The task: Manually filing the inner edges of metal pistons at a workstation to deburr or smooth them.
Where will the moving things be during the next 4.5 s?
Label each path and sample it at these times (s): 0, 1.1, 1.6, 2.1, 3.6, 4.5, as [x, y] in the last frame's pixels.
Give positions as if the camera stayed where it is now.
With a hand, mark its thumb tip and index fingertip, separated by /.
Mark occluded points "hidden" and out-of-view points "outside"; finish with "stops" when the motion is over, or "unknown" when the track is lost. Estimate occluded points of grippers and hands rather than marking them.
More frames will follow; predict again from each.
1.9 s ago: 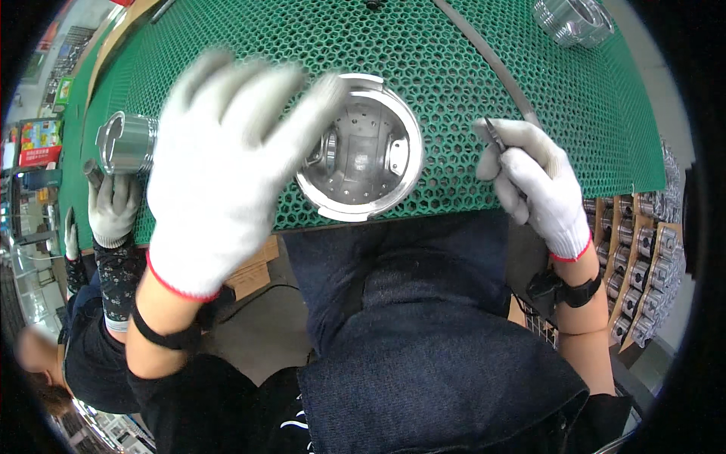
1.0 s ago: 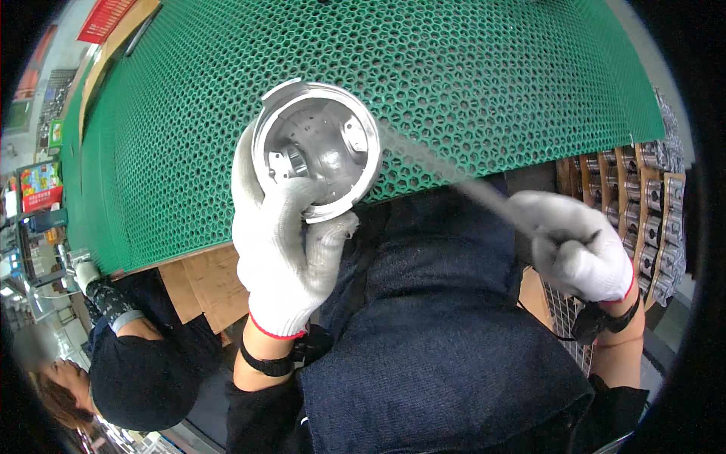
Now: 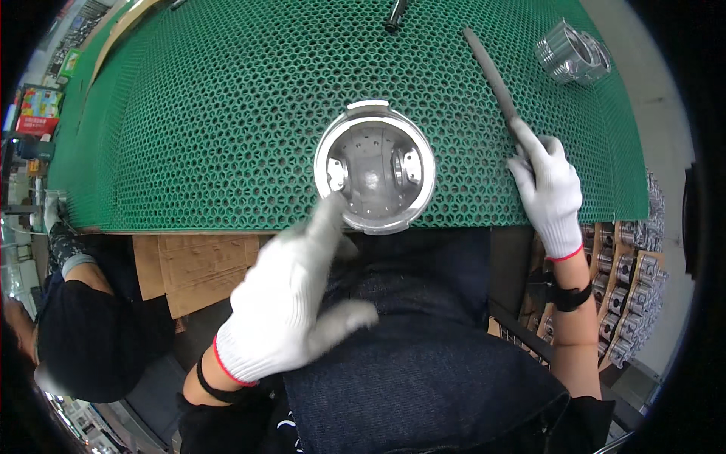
silver metal piston: [567, 54] [572, 54] [414, 80] [347, 61] [330, 166] [351, 195]
silver metal piston: [592, 59] hidden outside [325, 47] stops
thin deburring scraper: hidden hidden hidden [484, 175] [504, 163] [480, 160]
left hand: [373, 317]/[324, 187] [482, 441]/[524, 408] outside [350, 158]/[362, 89] [341, 227]/[329, 197] [352, 123]/[376, 96]
right hand: [514, 166]/[515, 121] [591, 54]/[589, 37] [439, 25]/outside [499, 183]/[477, 145] [497, 171]/[471, 140] [487, 173]/[457, 154]

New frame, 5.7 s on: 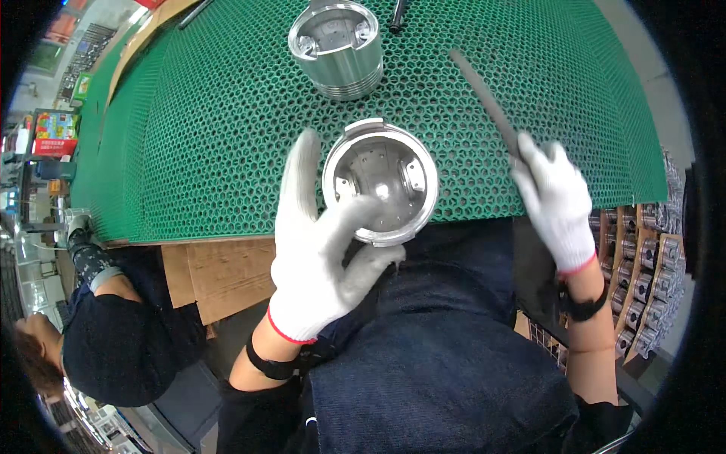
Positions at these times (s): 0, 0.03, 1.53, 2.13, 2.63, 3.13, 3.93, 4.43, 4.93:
silver metal piston: [380, 183] [374, 183] [171, 120] [185, 88] [185, 88] [185, 88] hidden hidden hidden
silver metal piston: [337, 49] [337, 49] [337, 49] [345, 152] [358, 187] [357, 160] [402, 165] [402, 165] [385, 154]
long flat metal file: [492, 110] [485, 120] [545, 78] stops
thin deburring scraper: hidden hidden hidden [469, 166] [432, 216] [560, 146] [526, 155] [567, 102] [580, 103]
left hand: [386, 242]/[379, 209] [383, 241]/[373, 208] [172, 138]/[144, 124] [304, 139]/[312, 125] [388, 247]/[387, 223] [363, 221]/[356, 185] [357, 157]/[394, 118] [288, 209]/[316, 131] [379, 227]/[380, 187]
right hand: [513, 169]/[522, 134] [509, 186]/[518, 149] [561, 195]/[559, 145] [492, 185]/[463, 146] [463, 224]/[434, 209] [555, 168]/[521, 130] [530, 163]/[501, 146] [558, 105]/[565, 78] [574, 112]/[579, 75]

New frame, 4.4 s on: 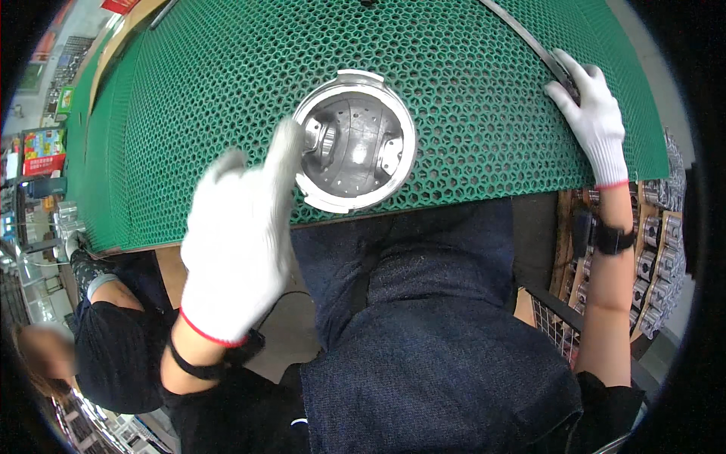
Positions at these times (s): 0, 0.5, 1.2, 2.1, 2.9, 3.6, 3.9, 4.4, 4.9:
silver metal piston: [354, 142] [365, 142] [172, 111] hidden hidden hidden hidden hidden hidden
bunch of silver pistons: hidden hidden hidden [454, 385] [425, 370] [471, 373] [462, 389] [446, 383] [455, 381]
left hand: [270, 205]/[289, 124] [366, 218]/[363, 177] [262, 190]/[259, 135] [567, 285]/[582, 247] [534, 249]/[533, 215] [516, 283]/[523, 259] [491, 266]/[503, 246] [475, 263]/[481, 245] [452, 281]/[466, 266]
right hand: [555, 82]/[562, 54] [572, 89]/[576, 52] [594, 133]/[597, 106] [486, 362]/[485, 356] [419, 347]/[425, 351] [462, 357]/[468, 354] [454, 373]/[469, 378] [439, 369]/[441, 376] [454, 376]/[455, 370]

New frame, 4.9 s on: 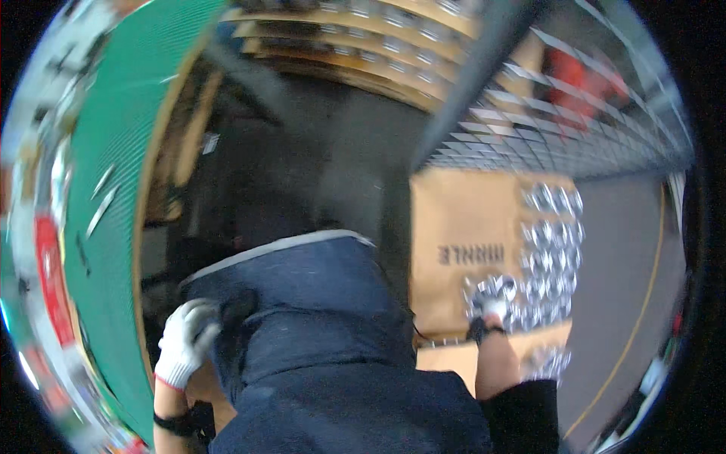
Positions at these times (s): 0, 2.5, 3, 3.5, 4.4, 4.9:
bunch of silver pistons: [490, 299] hidden hidden hidden [103, 107] [103, 107]
bunch of silver pistons: hidden [528, 296] [523, 301] [459, 283] outside [166, 11]
right hand: [494, 289]/[496, 278] [516, 290]/[537, 286] [515, 298]/[526, 294] [464, 299]/[470, 284] outside [191, 142]/[189, 138]

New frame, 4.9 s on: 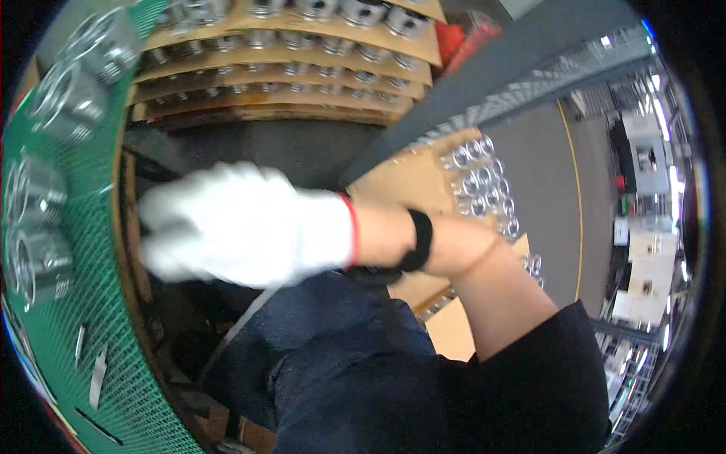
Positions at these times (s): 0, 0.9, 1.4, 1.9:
bunch of silver pistons: [476, 191] [478, 199] [465, 222] [437, 267]
left hand: outside/[198, 438] outside/[168, 446] outside/[165, 443] outside/[203, 430]
right hand: [200, 248]/[191, 243] [465, 195]/[481, 188] [467, 232]/[468, 218] [460, 268]/[449, 258]

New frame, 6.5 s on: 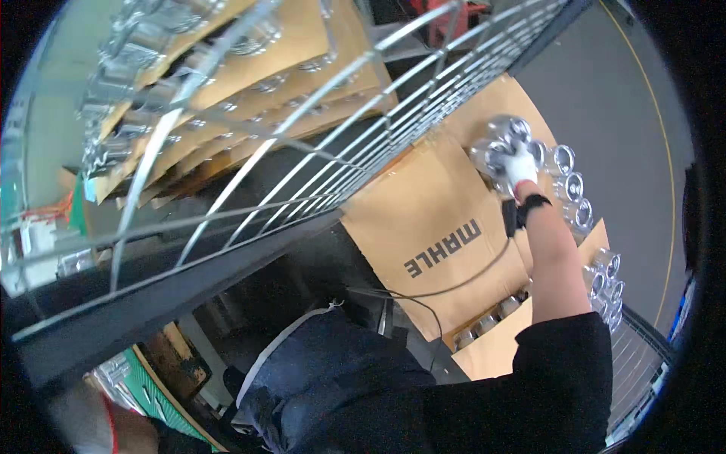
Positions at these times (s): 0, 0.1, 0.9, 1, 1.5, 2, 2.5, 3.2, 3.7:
thin deburring scraper: hidden hidden [149, 404] [149, 404] [149, 404] [149, 404] [152, 397] [205, 453] [205, 451]
bunch of silver pistons: [507, 150] [503, 153] [403, 312] [318, 386] [130, 436] [145, 417] [152, 436] stops
right hand: [499, 151]/[505, 133] [501, 159]/[506, 142] [443, 316]/[420, 282] [357, 385]/[325, 370] [119, 424]/[108, 416] [127, 414]/[115, 406] [147, 384]/[147, 393] outside/[211, 449] [205, 452]/[209, 446]

